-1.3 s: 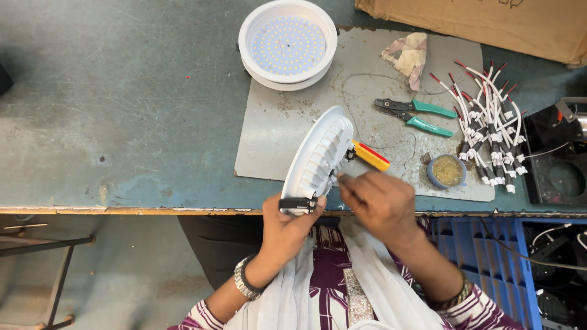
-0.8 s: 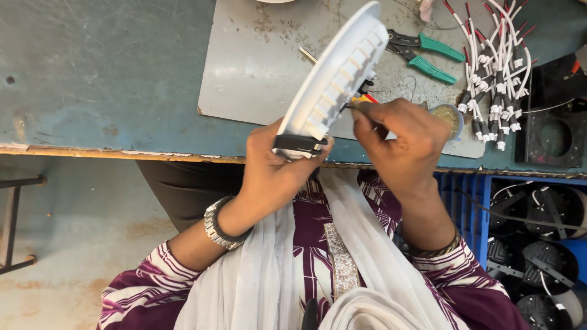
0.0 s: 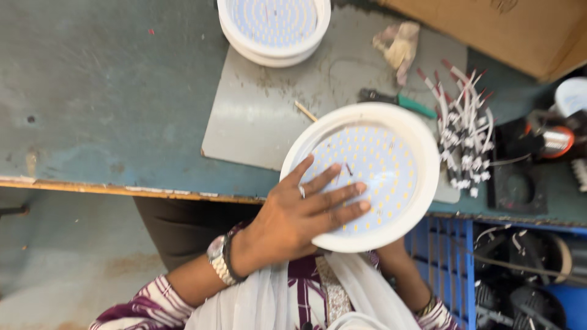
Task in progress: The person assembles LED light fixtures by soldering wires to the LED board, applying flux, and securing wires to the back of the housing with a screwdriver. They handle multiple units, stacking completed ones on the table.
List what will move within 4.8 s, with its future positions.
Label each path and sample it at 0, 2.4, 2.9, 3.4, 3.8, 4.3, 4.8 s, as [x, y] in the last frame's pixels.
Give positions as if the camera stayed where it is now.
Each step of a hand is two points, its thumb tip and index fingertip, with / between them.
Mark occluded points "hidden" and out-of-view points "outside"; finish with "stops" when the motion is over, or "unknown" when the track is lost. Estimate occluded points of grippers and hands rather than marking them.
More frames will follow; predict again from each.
white round LED light fixture: [360, 177] hidden hidden [171, 96] stops
white round LED light fixture: [274, 14] hidden hidden [164, 129] [222, 166] [241, 161] [252, 173]
yellow and red screwdriver: [310, 115] hidden hidden [330, 137] [330, 133] [323, 190] [323, 201]

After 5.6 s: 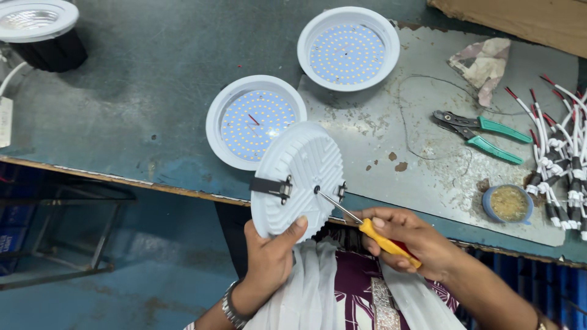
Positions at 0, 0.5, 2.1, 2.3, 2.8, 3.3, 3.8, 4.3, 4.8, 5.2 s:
white round LED light fixture: [297, 182] [315, 167] [323, 172] [326, 180] [357, 193] [366, 193] [366, 193] [385, 192] [393, 179] [386, 173]
yellow and red screwdriver: [376, 235] [394, 178] stops
white lead wire with connector: hidden hidden hidden [427, 213] [423, 220] [410, 225] [403, 226] [420, 225] [420, 220] [424, 210]
left hand: [301, 222]/[301, 201] [316, 205]/[312, 181] [326, 215]/[322, 197] [328, 224]/[323, 205] [355, 238]/[355, 226] [362, 236]/[364, 228] [364, 235]/[366, 227] [378, 242]/[380, 230] [381, 231]/[381, 212] [370, 230]/[366, 208]
right hand: [373, 224]/[355, 214] [435, 167]/[441, 141] [558, 154]/[546, 165] [435, 219]/[431, 215] [428, 225]/[428, 226] [405, 224]/[409, 223] [400, 225]/[406, 227] [413, 227]/[420, 224] [418, 218]/[428, 221] [416, 214]/[428, 218]

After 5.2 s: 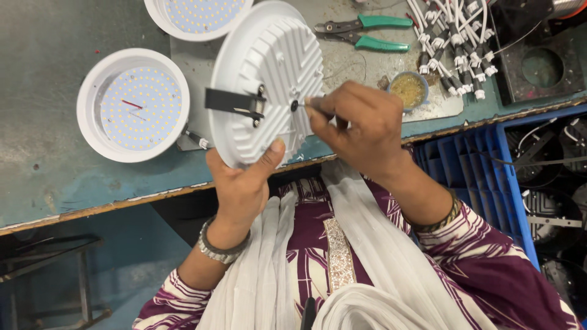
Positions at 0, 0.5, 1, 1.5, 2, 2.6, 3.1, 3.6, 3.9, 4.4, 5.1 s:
white round LED light fixture: [267, 86] [350, 110] [357, 104] [358, 100] [291, 71] [270, 75] [347, 89] [337, 86] [338, 93] stops
white lead wire with connector: [312, 106] hidden hidden hidden hidden [319, 87] hidden hidden hidden hidden hidden
left hand: [276, 149]/[265, 129] [337, 162]/[358, 142] [339, 155]/[360, 140] [331, 153]/[353, 139] [293, 133]/[292, 106] [285, 124]/[284, 106] [322, 147]/[343, 129] [317, 144]/[335, 122] [319, 145]/[337, 127] [317, 147]/[335, 129] [316, 149]/[336, 129]
right hand: [307, 113]/[318, 113] [365, 115]/[342, 100] [375, 111]/[341, 107] [363, 111]/[340, 107] [339, 97]/[338, 88] [315, 96]/[323, 100] [354, 93]/[329, 88] [371, 79]/[334, 75] [373, 83]/[334, 79] [366, 86]/[330, 80] [370, 82]/[329, 76]

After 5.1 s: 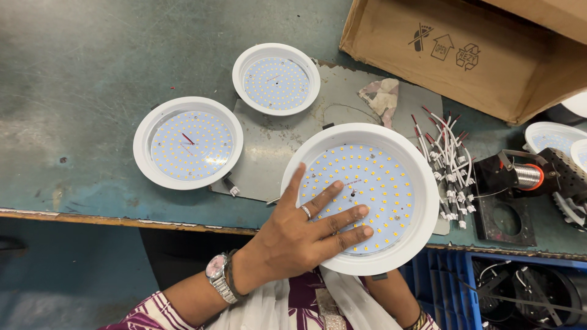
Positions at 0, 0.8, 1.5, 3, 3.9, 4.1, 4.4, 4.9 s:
white round LED light fixture: [360, 199] [322, 182] [262, 161] [269, 162] [274, 166] [277, 165] [275, 166] [280, 161]
stained cloth rag: [381, 98] [381, 98] [350, 118] [313, 152] [367, 154] [362, 153] [367, 152] [357, 206]
white lead wire with connector: hidden [343, 226] [321, 191] [329, 196] [331, 201] [331, 200] [331, 191] [340, 179]
left hand: [344, 244]/[367, 233] [300, 235]/[311, 215] [263, 194]/[259, 175] [268, 197]/[265, 177] [264, 194]/[262, 166] [265, 192]/[263, 166] [264, 189]/[263, 165] [285, 197]/[278, 166]
right hand: [384, 194]/[349, 177] [341, 206]/[338, 187] [368, 121]/[372, 105] [318, 159]/[316, 154] [370, 136]/[370, 130] [375, 135]/[371, 129] [388, 148]/[382, 142] [370, 203]/[372, 194]

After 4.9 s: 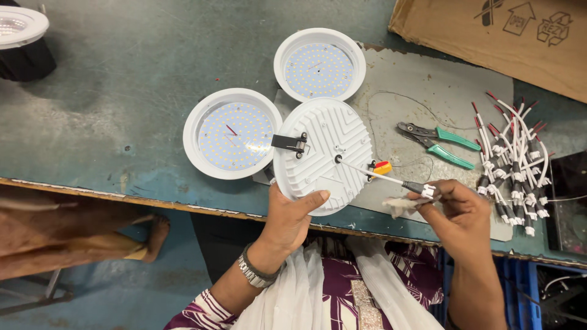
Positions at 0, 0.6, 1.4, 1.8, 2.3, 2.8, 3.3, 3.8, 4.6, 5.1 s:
white round LED light fixture: [323, 157] [326, 155] [338, 161] [338, 162] [338, 163] [339, 163] [330, 160] stops
stained cloth rag: [404, 205] [382, 234] [350, 195] [345, 197] [344, 199] [343, 202] [387, 224] [367, 204] [361, 209] [364, 208]
white lead wire with connector: [387, 178] [390, 178] [375, 175] [383, 179] [374, 176] [373, 170] [374, 177] [379, 174] [385, 177] [385, 176]
left hand: [326, 194]/[320, 162] [333, 203]/[333, 180] [345, 213]/[345, 189] [345, 211]/[345, 189] [345, 212]/[345, 187] [345, 214]/[346, 191] [335, 208]/[334, 185] stops
right hand: [419, 203]/[422, 193] [396, 225]/[384, 218] [356, 199]/[354, 193] [352, 202]/[348, 194] [354, 201]/[347, 195] [364, 206]/[350, 198] [387, 208]/[383, 205] [374, 201]/[365, 194] [368, 201]/[362, 195] [369, 201]/[363, 196]

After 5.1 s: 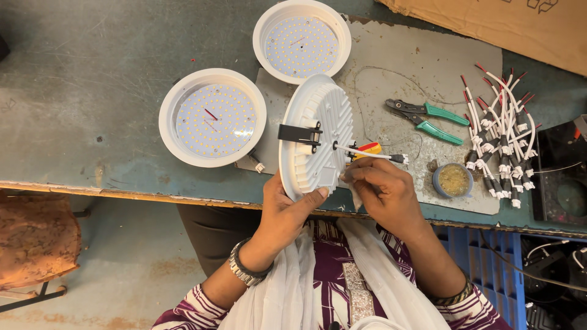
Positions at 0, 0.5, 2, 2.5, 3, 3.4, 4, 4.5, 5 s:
white round LED light fixture: [316, 139] [310, 138] [312, 148] [314, 149] [322, 149] [327, 148] [329, 147] [330, 147] [334, 148]
stained cloth rag: [351, 188] [358, 195] [369, 147] [382, 146] [396, 148] [356, 139] [353, 142] [356, 135] [364, 135]
white lead wire with connector: [371, 155] [369, 153] [364, 167] [367, 167] [371, 166] [372, 165] [360, 161] [351, 157] [369, 163]
left hand: [324, 191]/[321, 165] [313, 187]/[311, 159] [311, 198]/[312, 179] [314, 198]/[314, 180] [323, 198]/[324, 177] [329, 197]/[330, 177] [332, 197]/[333, 178] [332, 197]/[334, 179] [336, 201]/[339, 182]
right hand: [356, 181]/[350, 176] [365, 187]/[359, 185] [391, 153]/[394, 144] [401, 143]/[407, 134] [416, 141]/[424, 131] [372, 124]/[372, 112] [359, 129]/[363, 120] [361, 130]/[363, 118] [370, 130]/[368, 122]

